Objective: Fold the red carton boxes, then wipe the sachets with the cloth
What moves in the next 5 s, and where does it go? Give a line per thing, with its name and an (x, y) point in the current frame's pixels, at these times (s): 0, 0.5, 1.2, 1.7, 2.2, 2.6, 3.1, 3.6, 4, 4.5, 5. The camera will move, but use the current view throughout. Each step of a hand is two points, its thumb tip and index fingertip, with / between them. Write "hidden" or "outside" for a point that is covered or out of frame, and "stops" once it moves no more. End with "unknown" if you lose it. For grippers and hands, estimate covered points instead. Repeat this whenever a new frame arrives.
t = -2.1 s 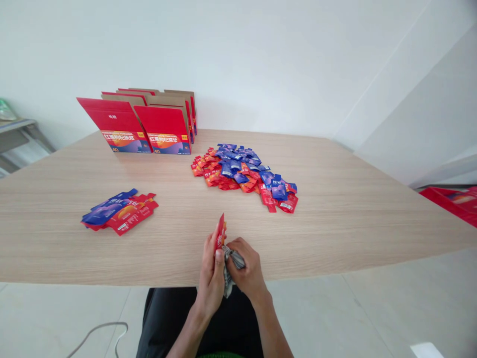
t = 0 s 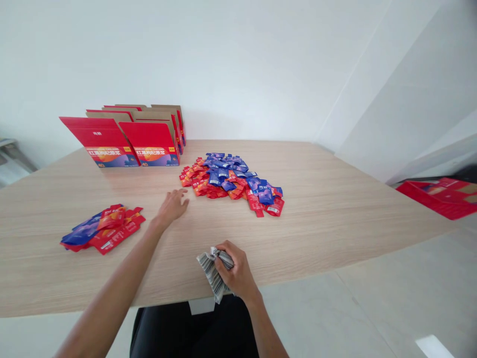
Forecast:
grey striped cloth: (214, 271) (215, 269) (227, 260) (238, 259) (220, 278) (195, 306) (202, 302) (183, 308) (210, 288) (212, 274) (198, 283)
blue sachet: hidden hidden (219, 212) (229, 273) (212, 260) (189, 263) (164, 292) (190, 271) (203, 297) (205, 280) hidden
left hand: (187, 198)/(187, 192) (224, 182)/(218, 176) (210, 220)/(213, 209) (224, 294)/(226, 261) (206, 291)/(208, 257) (185, 286)/(179, 251) (167, 295)/(175, 291) (179, 291)/(187, 270) (196, 304)/(203, 274) (199, 289)/(203, 263) unknown
right hand: (215, 256)/(212, 257) (216, 256)/(213, 256) (229, 245)/(226, 248) (240, 244)/(238, 242) (218, 262)/(213, 263) (197, 284)/(189, 287) (204, 278)/(201, 282) (191, 292)/(186, 294) (213, 270)/(205, 271) (212, 260)/(205, 259) (200, 266)/(192, 266)

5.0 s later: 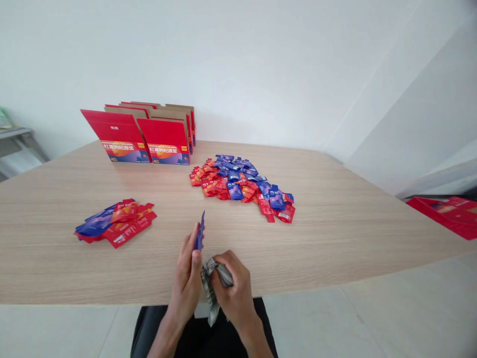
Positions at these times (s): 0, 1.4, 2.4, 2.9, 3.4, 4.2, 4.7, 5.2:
grey striped cloth: (213, 284) (229, 259) (233, 256) (245, 251) (226, 265) (223, 274) (230, 275) (239, 261)
blue sachet: (236, 192) (236, 192) (221, 225) (236, 263) (217, 238) (214, 246) (200, 253) (231, 265)
right hand: (215, 268)/(208, 267) (232, 247)/(228, 244) (238, 244)/(234, 242) (244, 238)/(240, 235) (226, 250)/(218, 247) (222, 253)/(217, 255) (234, 257)/(230, 257) (238, 249)/(232, 247)

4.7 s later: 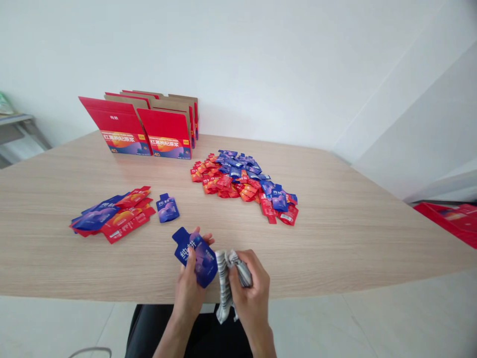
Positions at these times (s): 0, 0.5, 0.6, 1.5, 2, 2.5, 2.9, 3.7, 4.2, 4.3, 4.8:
grey striped cloth: (227, 279) (237, 266) (227, 270) (218, 276) (225, 270) (230, 271) (259, 267) (259, 270) (257, 272) (248, 275) (228, 266)
blue sachet: (196, 257) (228, 273) (218, 250) (183, 212) (123, 195) (117, 189) stops
red sachet: hidden hidden hidden hidden (250, 192) (250, 192) (250, 192) (248, 192) (228, 245) (225, 249) (215, 265)
left hand: (191, 245)/(198, 234) (222, 276)/(231, 248) (211, 263)/(222, 238) (183, 219)/(186, 200) (134, 192)/(125, 194) (191, 202)/(193, 202) (249, 191)/(245, 192) (244, 183)/(245, 186) (226, 225)/(235, 229) (221, 223)/(230, 229) (219, 235)/(230, 234)
right hand: (233, 261)/(228, 261) (237, 252)/(231, 251) (228, 259)/(219, 255) (222, 261)/(215, 257) (228, 255)/(221, 252) (233, 256)/(228, 255) (263, 248)/(258, 247) (263, 250)/(259, 250) (259, 253)/(256, 253) (250, 256)/(247, 255) (226, 251)/(220, 247)

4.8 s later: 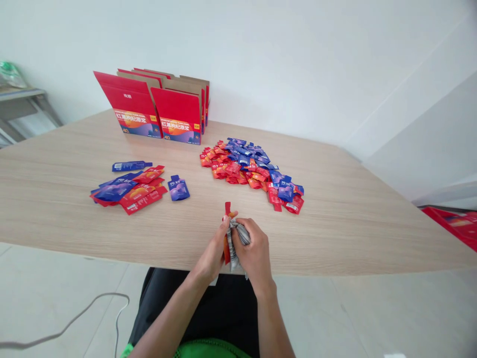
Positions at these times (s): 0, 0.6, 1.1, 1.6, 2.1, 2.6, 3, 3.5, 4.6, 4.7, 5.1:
grey striped cloth: (236, 242) (231, 246) (239, 243) (234, 262) (238, 261) (237, 243) (237, 230) (232, 235) (240, 241) (240, 241) (248, 240)
red sachet: (227, 237) (219, 229) (230, 240) (214, 216) (208, 219) (211, 213) (227, 226) (221, 218) (117, 177) (116, 176) (122, 171)
left hand: (230, 212)/(239, 214) (223, 202)/(229, 213) (235, 215)/(240, 218) (218, 199)/(215, 203) (212, 202)/(209, 205) (207, 202)/(211, 194) (227, 227)/(237, 219) (220, 226)/(227, 220) (151, 169)/(148, 169) (152, 169)/(152, 167) (224, 199)/(233, 195)
right hand: (235, 228)/(229, 224) (229, 232)/(223, 228) (236, 226)/(231, 222) (228, 239)/(223, 239) (238, 235)/(235, 238) (240, 231)/(236, 231) (239, 220)/(236, 218) (233, 226)/(227, 223) (244, 228)/(240, 226) (244, 228)/(241, 227) (251, 226)/(249, 227)

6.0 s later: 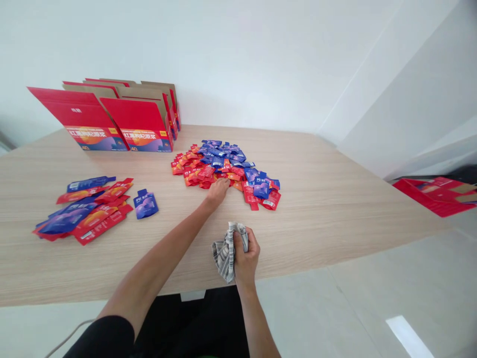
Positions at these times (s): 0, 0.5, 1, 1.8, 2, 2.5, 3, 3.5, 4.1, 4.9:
grey striped cloth: (228, 252) (230, 250) (215, 258) (182, 276) (191, 263) (176, 284) (194, 287) (174, 282) (159, 293) (185, 279)
red sachet: (226, 183) (227, 209) (206, 238) (170, 239) (181, 263) (150, 258) (162, 260) (166, 250) (139, 255) (142, 195)
left hand: (235, 189)/(233, 183) (221, 211)/(229, 207) (203, 229)/(211, 227) (162, 240)/(190, 224) (180, 263)/(200, 248) (139, 250)/(170, 230) (161, 254)/(163, 233) (161, 268)/(183, 247) (134, 261)/(172, 241) (154, 195)/(152, 185)
right hand: (236, 230)/(233, 233) (238, 228)/(244, 216) (211, 241)/(208, 228) (190, 257)/(180, 255) (195, 247)/(189, 246) (183, 265)/(180, 260) (203, 265)/(205, 242) (179, 266)/(171, 263) (171, 276)/(155, 277) (193, 263)/(186, 262)

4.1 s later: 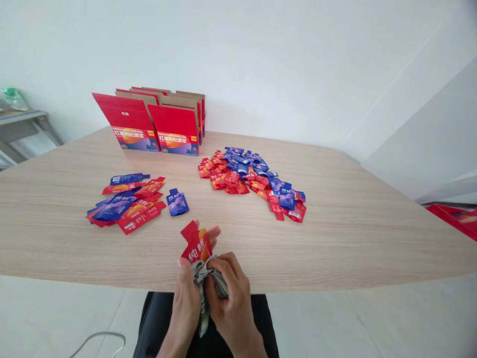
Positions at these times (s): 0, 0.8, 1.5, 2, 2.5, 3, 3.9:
grey striped cloth: (207, 286) (225, 278) (296, 256) (302, 219) (308, 221) (309, 224) (293, 224)
red sachet: (197, 247) (183, 192) (152, 195) (156, 195) stops
blue sachet: (287, 198) (287, 198) (287, 198) (286, 198) (290, 201) (291, 204) (277, 210)
left hand: (187, 253)/(212, 239) (191, 194)/(187, 184) (183, 200)/(181, 190) (218, 243)/(223, 229) (216, 241)/(218, 228) (218, 241)/(221, 230) (219, 241)/(223, 231)
right hand: (215, 272)/(204, 270) (231, 263)/(225, 260) (298, 235)/(296, 230) (290, 201)/(294, 203) (295, 203)/(299, 208) (303, 206)/(304, 211) (282, 205)/(287, 207)

